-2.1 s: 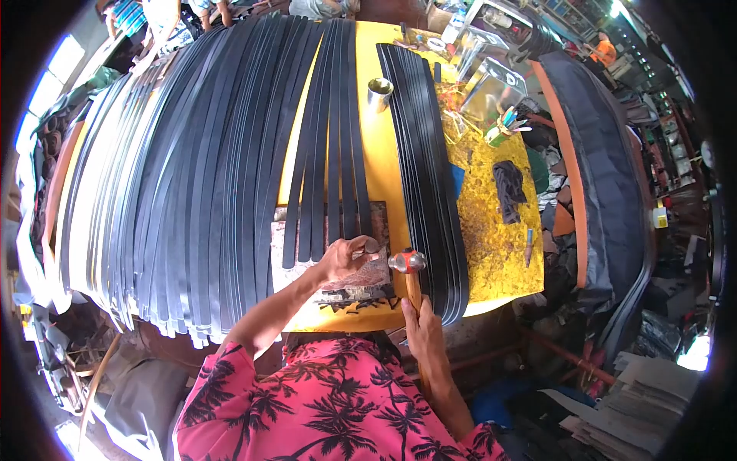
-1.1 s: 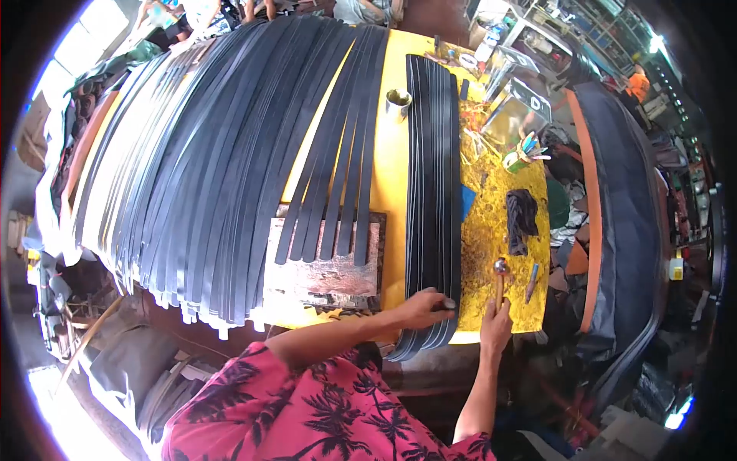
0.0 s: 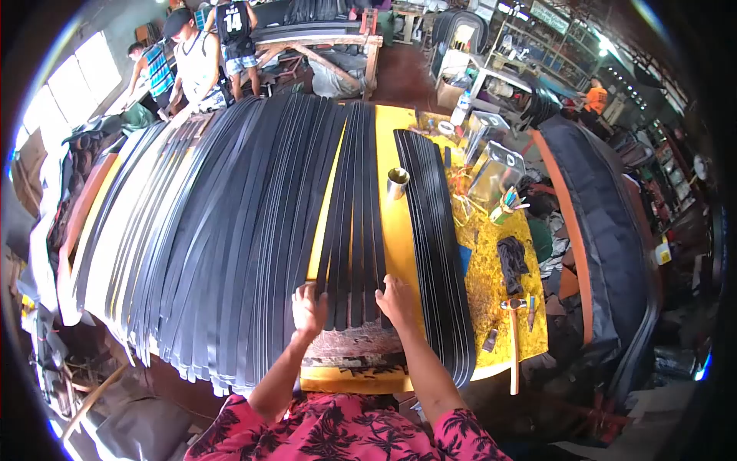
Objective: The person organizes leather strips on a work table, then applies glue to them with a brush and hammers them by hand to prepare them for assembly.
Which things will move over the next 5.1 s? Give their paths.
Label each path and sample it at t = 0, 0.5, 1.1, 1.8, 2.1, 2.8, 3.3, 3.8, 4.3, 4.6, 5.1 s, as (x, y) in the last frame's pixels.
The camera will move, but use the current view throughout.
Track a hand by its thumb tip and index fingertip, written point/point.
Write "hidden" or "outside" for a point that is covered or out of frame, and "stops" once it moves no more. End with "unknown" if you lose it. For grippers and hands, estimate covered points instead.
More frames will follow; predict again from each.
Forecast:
bundle of black leather strips: (354, 219) (352, 215) (352, 210) (350, 211) (348, 213) (321, 212) (329, 213) (345, 329) (251, 299) (226, 236) (256, 220)
left hand: (328, 297)/(320, 286) (333, 283)/(318, 277) (345, 274)/(343, 272) (341, 254)/(351, 261) (342, 248)/(359, 256) (337, 243)/(348, 253) (338, 253)/(358, 259) (324, 213)/(353, 222) (225, 122)/(244, 136) (238, 111)/(245, 115) (281, 174)/(276, 173)
right hand: (381, 286)/(389, 281) (360, 278)/(377, 267) (354, 279)/(364, 272) (347, 273)/(351, 266) (339, 274)/(342, 269) (308, 288)/(324, 278) (335, 334)/(342, 319) outside outside outside/(276, 456) (283, 443)/(293, 434)

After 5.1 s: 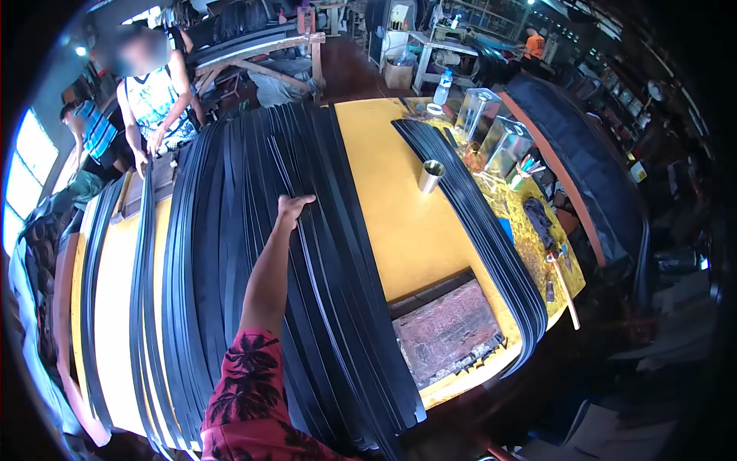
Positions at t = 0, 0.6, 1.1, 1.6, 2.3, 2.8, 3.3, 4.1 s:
bundle of black leather strips: (311, 259) (319, 295) (339, 335) (341, 309) hidden hidden hidden hidden
bundle of black leather strips: (485, 219) (485, 219) (485, 219) (485, 219) (476, 229) (471, 225) (466, 226) (476, 237)
left hand: (314, 196)/(303, 197) (341, 259)/(334, 238) (362, 313)/(345, 289) (386, 348)/(362, 328) (381, 350)/(355, 336) (445, 336)/(434, 327) (537, 347)/(532, 336) (526, 343)/(519, 334)
right hand: outside/(426, 454) (385, 444)/(382, 435) (370, 415)/(364, 404) (479, 426)/(475, 427) (525, 342)/(543, 322) (523, 341)/(537, 323) (535, 325)/(544, 306) (541, 320)/(538, 315)

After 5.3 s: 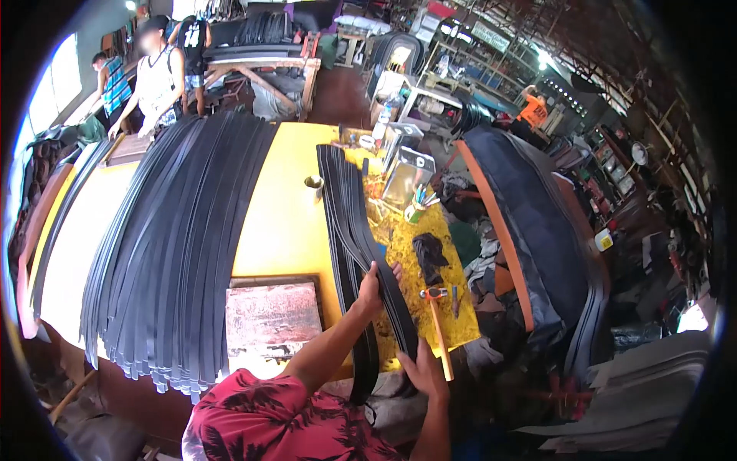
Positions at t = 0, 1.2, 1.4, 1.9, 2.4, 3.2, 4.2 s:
bundle of black leather strips: (373, 259) (288, 200) (282, 193) (264, 206) (261, 221) (262, 222) (269, 220)
left hand: (376, 262)/(396, 266) (307, 22)/(335, 29) (293, 43)/(295, 58) (265, 301)/(261, 296) (263, 274)/(278, 284) (267, 286)/(281, 291) (261, 270)/(263, 271)
right hand: (400, 355)/(414, 342) (336, 430)/(341, 421) (294, 389)/(301, 384) (275, 313)/(275, 317) (287, 283)/(288, 283) (287, 303)/(284, 302) (272, 261)/(283, 255)

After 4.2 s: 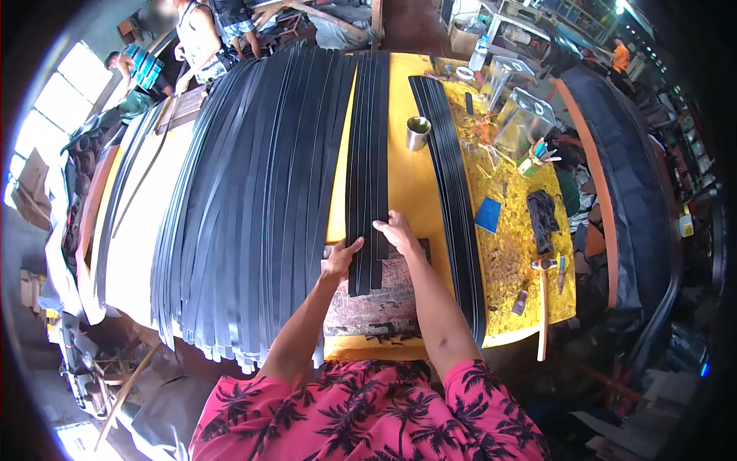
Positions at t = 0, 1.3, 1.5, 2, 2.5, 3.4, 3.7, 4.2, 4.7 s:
metal strap end punch: (519, 303) (519, 303) (519, 303) (519, 303) (519, 303) (519, 303) (519, 303) (521, 303) (490, 316)
left hand: (363, 238)/(364, 236) (363, 263)/(334, 231) (392, 303)/(388, 263) (401, 300)/(395, 260) (364, 300)/(364, 268) (343, 303)/(342, 269) (342, 304)/(342, 269) (374, 301)/(369, 275) (488, 311)/(488, 312)
right hand: (374, 222)/(386, 213) (399, 243)/(411, 240) (405, 249)/(418, 242) (414, 259)/(426, 246) (374, 297)/(370, 269) (414, 297)/(427, 275) (436, 324)/(453, 308) (514, 305)/(526, 303) (491, 317)/(497, 304)

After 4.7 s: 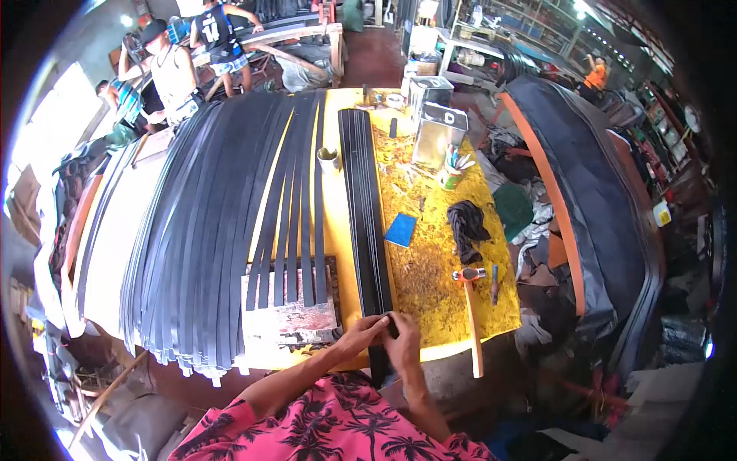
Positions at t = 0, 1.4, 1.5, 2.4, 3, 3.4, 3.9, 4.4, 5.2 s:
ball-peen hammer with wooden handle: (472, 312) (328, 349) (303, 349) (272, 344) (270, 344) (247, 332) (234, 330) (284, 340) (285, 340)
metal strap end punch: (390, 326) (222, 293) (231, 292) (241, 295) (238, 296) (236, 303) (233, 304) (248, 290) (252, 292)
left hand: (382, 320)/(389, 323) (220, 290)/(225, 289) (234, 293)/(238, 289) (246, 304)/(247, 299) (245, 306)/(247, 301) (241, 311)/(243, 304) (242, 321)/(246, 310) (255, 296)/(256, 291) (258, 301)/(259, 294)
right hand: (385, 325)/(392, 313) (319, 352)/(326, 357) (294, 353)/(306, 357) (262, 349)/(280, 356) (261, 349)/(278, 357) (237, 339)/(254, 344) (228, 344)/(245, 338) (274, 343)/(293, 344) (274, 344)/(293, 348)

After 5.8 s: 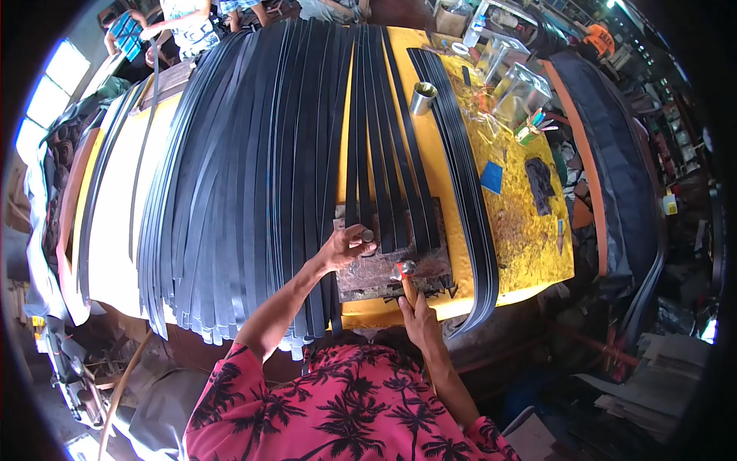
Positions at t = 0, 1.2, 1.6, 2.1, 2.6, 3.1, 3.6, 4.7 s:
ball-peen hammer with wooden handle: (410, 292) (382, 277) (432, 281) (432, 283) (433, 283) (420, 265) (441, 283) (439, 284)
metal strap end punch: (367, 237) (359, 254) (382, 237) (388, 233) (387, 238) (384, 250) (398, 230) (403, 233)
left hand: (374, 247)/(369, 240) (367, 261)/(370, 246) (391, 248)/(385, 241) (394, 242)/(389, 236) (394, 248)/(391, 239) (387, 258)/(393, 244) (404, 239)/(397, 234) (407, 242)/(405, 233)
right hand: (401, 300)/(416, 296) (387, 298)/(391, 287) (422, 287)/(433, 288) (425, 292)/(437, 287) (424, 292)/(436, 287) (425, 287)/(432, 272) (434, 291)/(444, 288) (434, 292)/(445, 287)

